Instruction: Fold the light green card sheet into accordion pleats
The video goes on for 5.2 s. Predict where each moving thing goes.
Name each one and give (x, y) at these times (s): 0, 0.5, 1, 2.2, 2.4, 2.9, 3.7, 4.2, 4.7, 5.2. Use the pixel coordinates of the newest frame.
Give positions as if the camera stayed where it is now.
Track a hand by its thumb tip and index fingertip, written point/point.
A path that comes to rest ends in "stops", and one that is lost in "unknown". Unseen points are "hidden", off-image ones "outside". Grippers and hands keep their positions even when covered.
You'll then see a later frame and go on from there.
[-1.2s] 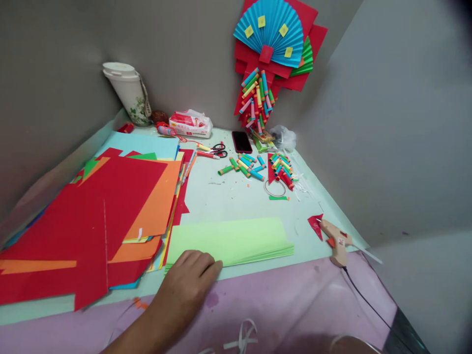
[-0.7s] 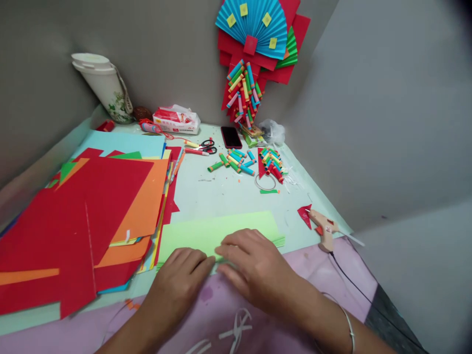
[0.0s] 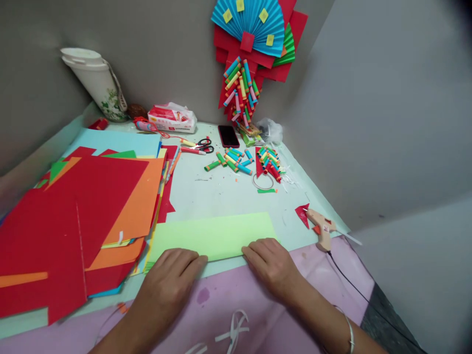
light green card sheet: (214, 239) (214, 241) (228, 271) (219, 257) (219, 258) (221, 257) stops
left hand: (196, 269)/(207, 263) (182, 276)/(197, 264) unknown
right hand: (253, 256)/(244, 255) (266, 256)/(255, 250) (290, 258)/(282, 261) (265, 233)/(255, 229) (265, 233)/(255, 229) (267, 236)/(255, 229) (268, 238)/(254, 230) (268, 237)/(253, 230) (267, 237)/(254, 230) (271, 241)/(252, 229)

